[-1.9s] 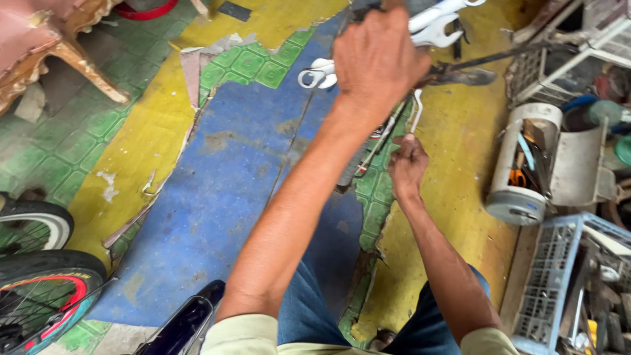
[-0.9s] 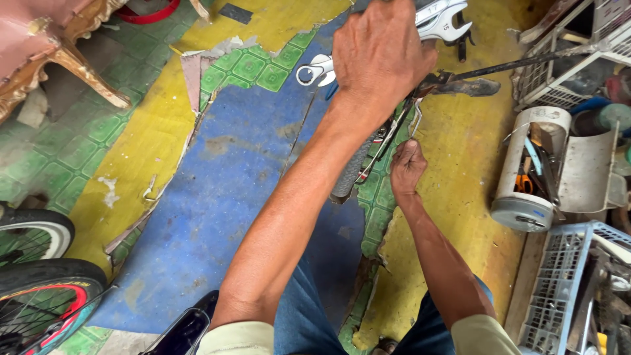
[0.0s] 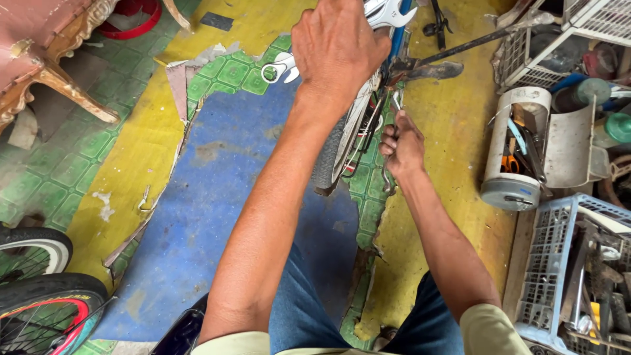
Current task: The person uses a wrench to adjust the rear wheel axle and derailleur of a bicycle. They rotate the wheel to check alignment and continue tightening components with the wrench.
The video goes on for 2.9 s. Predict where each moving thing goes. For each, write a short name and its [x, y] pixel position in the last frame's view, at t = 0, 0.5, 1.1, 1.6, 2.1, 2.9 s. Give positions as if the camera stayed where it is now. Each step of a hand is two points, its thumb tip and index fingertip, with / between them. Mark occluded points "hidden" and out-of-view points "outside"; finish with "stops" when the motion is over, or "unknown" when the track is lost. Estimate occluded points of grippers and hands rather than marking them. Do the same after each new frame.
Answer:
offset ring wrench: [394, 136] [403, 133] [399, 135] [398, 135] [396, 135] [396, 117]
left hand: [373, 28]/[356, 2] [373, 31]/[361, 6] [385, 28]/[370, 12] [387, 26]/[372, 16] unknown
right hand: [402, 114]/[392, 110] [409, 96]/[396, 100] [407, 98]/[395, 100] [404, 99]/[393, 101] [398, 117]/[387, 111] [390, 120]/[395, 104]

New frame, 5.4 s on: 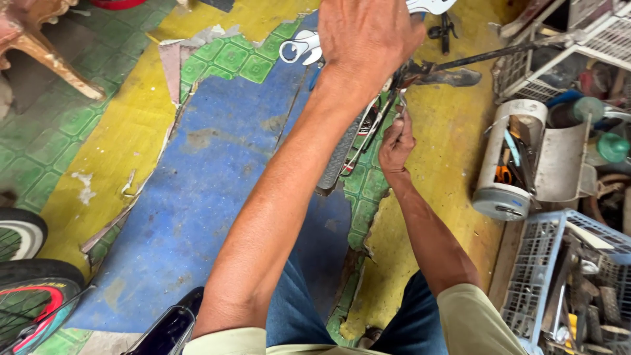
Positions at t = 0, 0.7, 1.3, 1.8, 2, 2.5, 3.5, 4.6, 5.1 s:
offset ring wrench: [400, 116] [400, 132] [400, 137] [396, 124] [398, 116] [400, 124] [400, 127] [407, 135] [403, 129]
right hand: [398, 119]/[399, 105] [408, 122]/[394, 115] [406, 115]/[392, 112] [394, 121]/[395, 108] [396, 118]/[401, 103] [403, 117]/[393, 111] [408, 111]/[396, 127] [415, 108]/[396, 116] [412, 100]/[393, 109]

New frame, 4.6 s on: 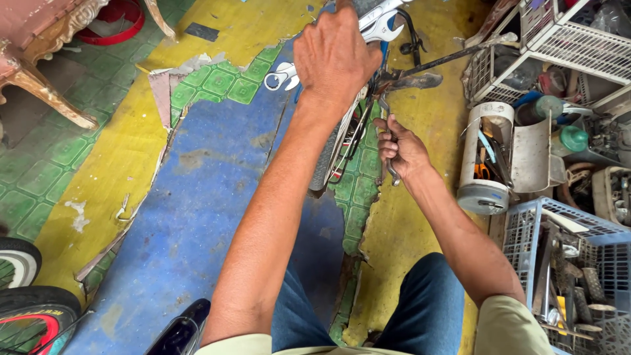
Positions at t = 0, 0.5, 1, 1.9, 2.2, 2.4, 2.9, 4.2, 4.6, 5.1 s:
offset ring wrench: [388, 140] [384, 134] [376, 141] [378, 144] [385, 146] [388, 139] [388, 135] [424, 148] [427, 148] [429, 158]
bunch of silver wrenches: [335, 51] [328, 54] hidden [348, 47] [345, 48] [327, 57] hidden [281, 227] [274, 222] [262, 212]
silver combination wrench: hidden hidden hidden hidden hidden hidden hidden [294, 209] [297, 178] [320, 84]
left hand: [362, 45]/[340, 6] [366, 47]/[347, 25] [370, 45]/[348, 15] [365, 45]/[346, 23] [363, 41]/[349, 17] [364, 45]/[351, 20] [386, 47]/[339, 31] [302, 205]/[299, 207] [304, 161]/[302, 164] [331, 67]/[332, 66]
right hand: [393, 115]/[377, 124] [390, 108]/[374, 117] [378, 128]/[367, 130] [385, 107]/[378, 107] [385, 101]/[379, 109] [383, 98]/[379, 106] [384, 96]/[384, 103] [419, 101]/[416, 102] [423, 100]/[416, 102] [415, 98]/[414, 99]

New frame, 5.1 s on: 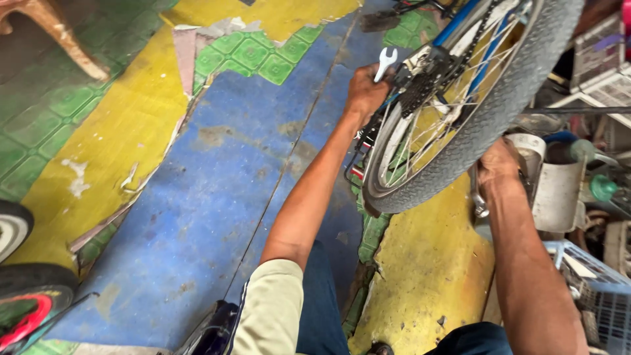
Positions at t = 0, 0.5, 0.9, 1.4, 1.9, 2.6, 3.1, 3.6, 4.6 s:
offset ring wrench: [475, 185] [471, 183] [458, 175] [460, 187] [455, 247] [458, 215] [442, 195] hidden hidden
silver combination wrench: [376, 84] [362, 95] [339, 94] [363, 92] [387, 177] [390, 190] [345, 99] [374, 97] [366, 100]
left hand: [394, 69]/[392, 67] [380, 71]/[382, 75] [330, 59]/[343, 63] [364, 56]/[370, 81] [382, 145]/[390, 187] [413, 197]/[416, 191] [362, 92]/[365, 83] [390, 91]/[393, 80] [384, 96]/[386, 83]
right hand: [477, 122]/[473, 122] [478, 130]/[472, 133] [460, 131]/[456, 133] [472, 133]/[466, 138] [440, 218]/[427, 205] [443, 205]/[441, 198] [462, 145]/[455, 150] [476, 150]/[463, 144] [484, 154]/[462, 141]

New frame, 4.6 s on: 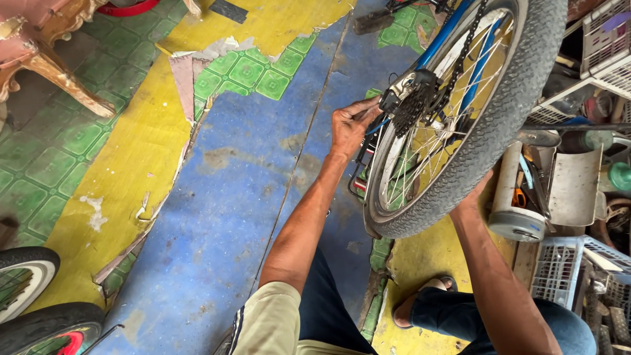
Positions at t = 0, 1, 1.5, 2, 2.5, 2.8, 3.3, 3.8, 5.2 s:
silver combination wrench: [362, 113] [364, 117] [353, 118] [362, 124] [364, 125] [362, 125] [357, 126] [355, 125] [343, 114]
left hand: [380, 107]/[380, 95] [379, 109]/[382, 103] [368, 108]/[365, 113] [378, 113]/[375, 126] [380, 113]/[377, 126] [379, 111]/[375, 126] [378, 107]/[363, 140] [375, 106]/[356, 141] [345, 117]/[340, 125]
right hand: [490, 155]/[465, 142] [477, 150]/[458, 143] [448, 150]/[442, 152] [448, 158]/[441, 160] [452, 156]/[442, 158] [445, 159]/[434, 161] [442, 152]/[429, 153] [460, 138]/[445, 134] [460, 140]/[443, 135]

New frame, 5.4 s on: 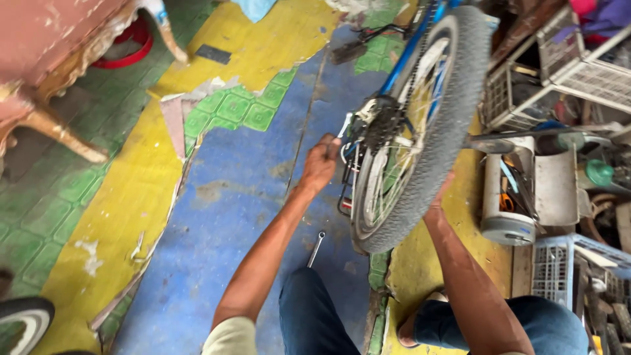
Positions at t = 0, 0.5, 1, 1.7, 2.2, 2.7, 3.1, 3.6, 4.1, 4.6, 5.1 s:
silver combination wrench: [335, 139] [340, 149] [345, 145] [337, 149] [329, 149] [330, 151] [338, 152] [336, 144] [334, 139] [331, 151] [334, 148]
left hand: [337, 138]/[335, 145] [350, 137]/[352, 129] [356, 135]/[360, 125] [350, 138]/[352, 128] [342, 141]/[345, 131] [344, 139]/[347, 129] [351, 141]/[353, 130] [353, 136]/[357, 123] [352, 135]/[357, 123] [346, 146]/[348, 129] [346, 140]/[347, 125]
right hand: [451, 159]/[423, 149] [452, 163]/[421, 156] [469, 165]/[441, 151] [458, 165]/[427, 154] [442, 166]/[409, 156] [444, 163]/[410, 154] [458, 162]/[423, 151] [453, 162]/[417, 149] [445, 163]/[408, 150] [454, 166]/[417, 147] [438, 155]/[422, 152]

